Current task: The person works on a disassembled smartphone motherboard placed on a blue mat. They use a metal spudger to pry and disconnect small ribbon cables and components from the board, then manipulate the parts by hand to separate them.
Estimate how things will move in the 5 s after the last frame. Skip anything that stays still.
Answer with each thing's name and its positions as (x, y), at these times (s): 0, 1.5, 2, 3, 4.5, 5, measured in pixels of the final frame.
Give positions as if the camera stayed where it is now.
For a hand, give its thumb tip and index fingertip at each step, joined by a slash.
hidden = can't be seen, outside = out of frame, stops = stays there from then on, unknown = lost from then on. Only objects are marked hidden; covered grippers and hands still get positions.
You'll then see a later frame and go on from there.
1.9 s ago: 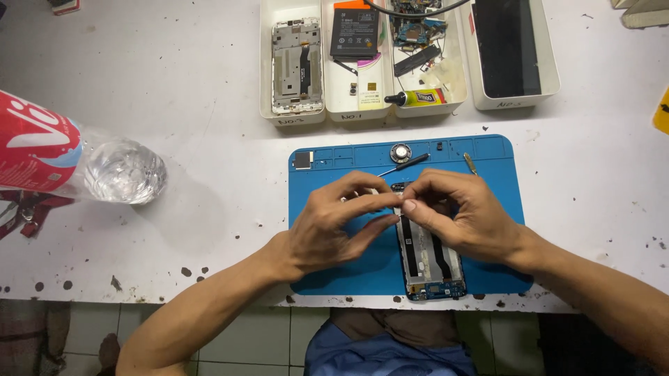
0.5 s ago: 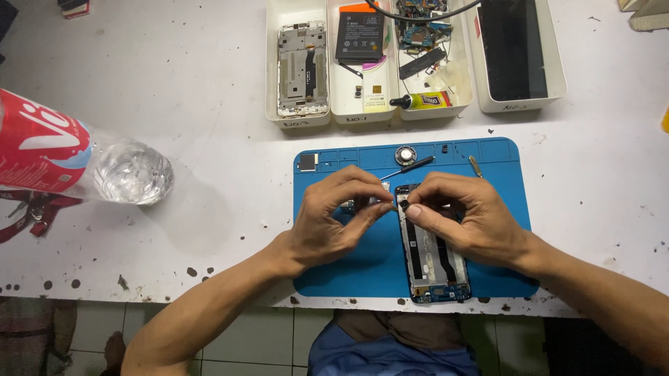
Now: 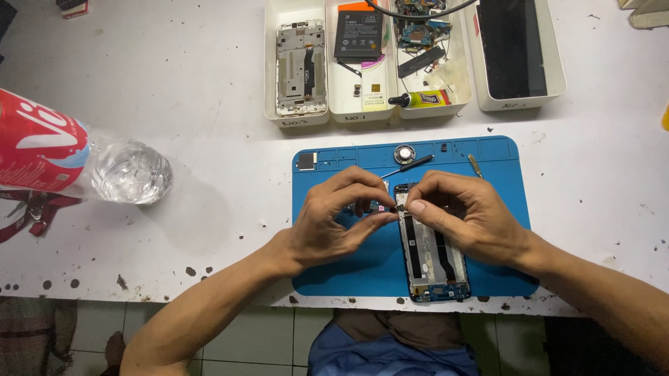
left hand: (391, 211)/(395, 203) (399, 222)/(402, 215) (393, 212)/(398, 199) (382, 195)/(384, 185) (398, 216)/(402, 191) (393, 212)/(403, 202)
right hand: (412, 204)/(407, 214) (401, 213)/(397, 215) (405, 209)/(402, 214) stops

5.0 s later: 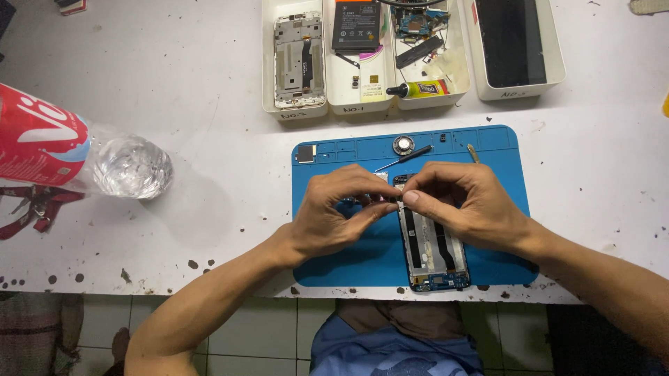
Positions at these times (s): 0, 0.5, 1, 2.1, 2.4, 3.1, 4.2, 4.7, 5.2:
right hand: (407, 196)/(402, 202) (412, 190)/(409, 201) (404, 196)/(399, 201) (407, 196)/(404, 207) (403, 194)/(396, 190) (407, 195)/(405, 204) (407, 198)/(407, 209) (403, 203)/(404, 211) (402, 203)/(398, 201)

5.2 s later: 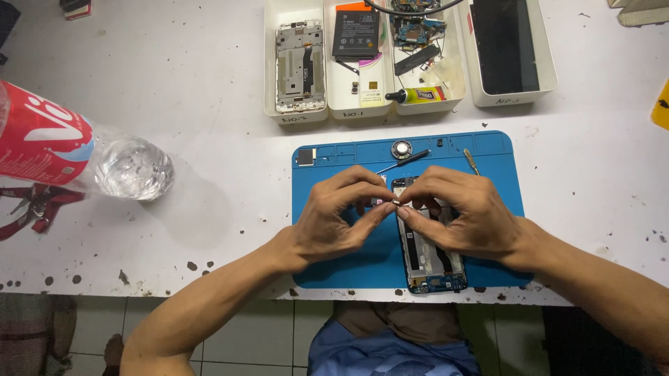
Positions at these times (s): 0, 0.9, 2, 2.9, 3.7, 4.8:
tiny black phone component with flex connector: (397, 204) (400, 208) (396, 214) (398, 216) (398, 216) (397, 225)
left hand: (388, 201)/(396, 200) (393, 209)/(399, 205) (393, 212)/(384, 192) (397, 219)/(389, 199) (394, 222)/(384, 199) (395, 231)/(394, 196)
right hand: (401, 205)/(397, 202) (401, 207)/(399, 203) (396, 217)/(393, 211) (399, 217)/(396, 214) (400, 214)/(401, 217) (401, 220)/(400, 223)

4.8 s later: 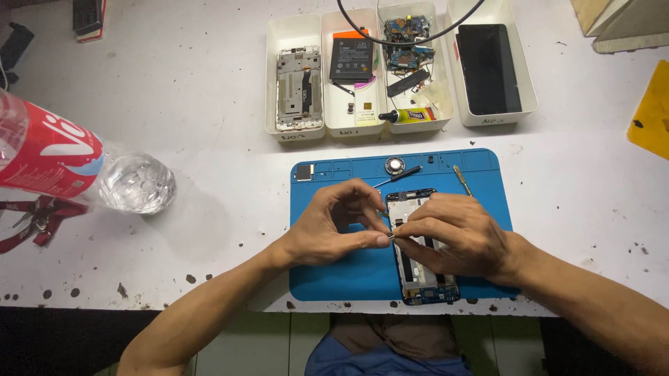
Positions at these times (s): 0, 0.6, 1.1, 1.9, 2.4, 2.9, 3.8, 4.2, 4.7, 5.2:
tiny black phone component with flex connector: (391, 237) (394, 234) (393, 231) (391, 229) (393, 229) (390, 222) (389, 217) (391, 219) (390, 215) (390, 210)
left hand: (389, 243)/(387, 210) (389, 236)/(389, 207) (389, 233)/(386, 203) (390, 233)/(383, 201) (390, 233)/(387, 203) (387, 224)/(382, 201) (384, 223)/(380, 197) (385, 225)/(387, 200) (383, 218)/(377, 175) (378, 207)/(363, 177)
right hand: (395, 233)/(394, 235) (394, 232)/(397, 233) (396, 228)/(402, 233) (395, 227)/(399, 232) (396, 225)/(400, 227) (394, 221)/(389, 217) (395, 215)/(390, 216) (397, 213)/(393, 220) (396, 218)/(392, 226) (397, 213)/(391, 217)

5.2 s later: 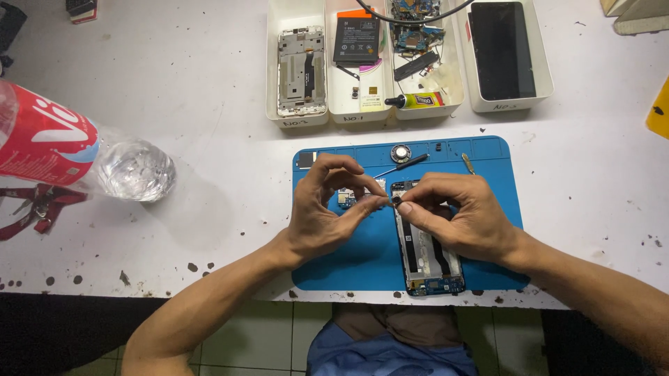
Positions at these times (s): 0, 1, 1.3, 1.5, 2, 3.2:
tiny black phone component with flex connector: (395, 201) (398, 199) (395, 203) (396, 202) (397, 214) (400, 203)
left hand: (383, 197)/(368, 166) (385, 202)/(388, 173) (384, 205)/(391, 185) (385, 206)/(391, 186) (389, 217)/(397, 204) (391, 212)/(400, 205)
right hand: (403, 203)/(397, 207) (406, 197)/(401, 206) (400, 200)/(396, 204) (403, 200)/(397, 204) (403, 214)/(402, 220) (404, 203)/(401, 209)

